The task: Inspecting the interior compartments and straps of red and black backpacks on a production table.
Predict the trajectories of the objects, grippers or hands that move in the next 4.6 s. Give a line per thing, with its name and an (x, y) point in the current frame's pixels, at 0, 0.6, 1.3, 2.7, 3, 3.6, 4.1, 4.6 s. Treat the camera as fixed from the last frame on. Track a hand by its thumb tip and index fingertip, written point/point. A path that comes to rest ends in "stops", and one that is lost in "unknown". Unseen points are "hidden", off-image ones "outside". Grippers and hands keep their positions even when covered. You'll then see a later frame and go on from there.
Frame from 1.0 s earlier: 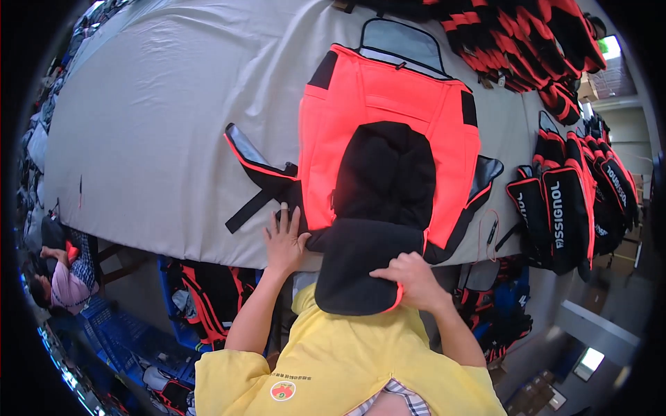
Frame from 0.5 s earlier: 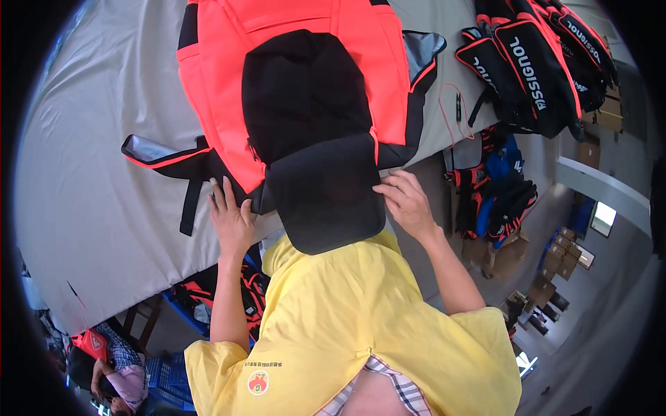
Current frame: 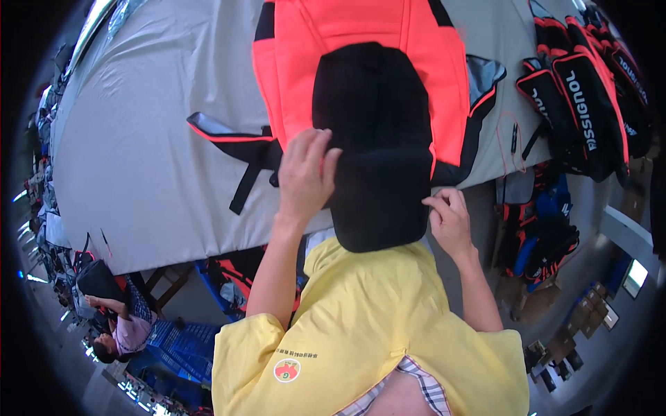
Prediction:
red and black backpack: (369, 78) (362, 88) (372, 88) (354, 93) (353, 96) (368, 80) (359, 86) (349, 87)
thread snips with red cord: (514, 138) (514, 138) (514, 138) (514, 138) (514, 138) (514, 138) (517, 165) (346, 13)
left hand: (337, 152)/(327, 133) (398, 191)/(383, 168) (391, 178)/(382, 152) (314, 86)/(295, 66) (318, 82)/(299, 63) (296, 79)/(283, 62) (302, 59)/(296, 43) (298, 36)/(293, 33)
right hand: (437, 211)/(427, 200) (366, 87)/(361, 78) (404, 154)/(426, 141) (359, 30)/(367, 30) (423, 11)/(433, 14) (433, 51)/(439, 43) (512, 162)/(515, 167) (343, 19)/(341, 17)

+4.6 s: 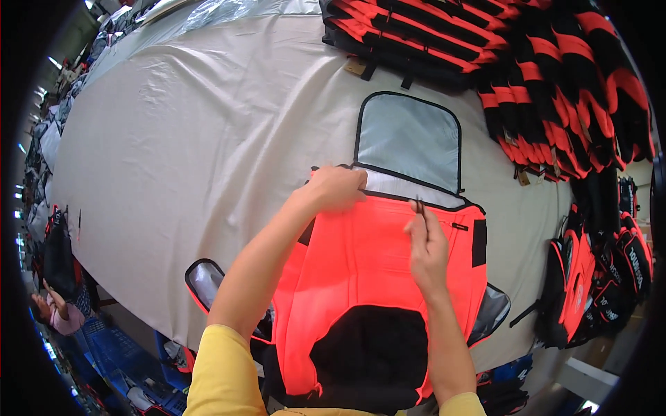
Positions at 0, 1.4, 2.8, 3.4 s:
red and black backpack: (380, 283) (374, 286) (390, 282) (366, 294)
thread snips with red cord: (420, 211) (379, 216) (509, 336) (509, 336)
left hand: (356, 198)/(353, 189) (357, 204)/(359, 200) (380, 285)/(375, 284) (347, 242)/(334, 249)
right hand: (415, 220)/(412, 207) (372, 216)/(380, 213) (438, 244)/(448, 227) (389, 287)/(403, 297)

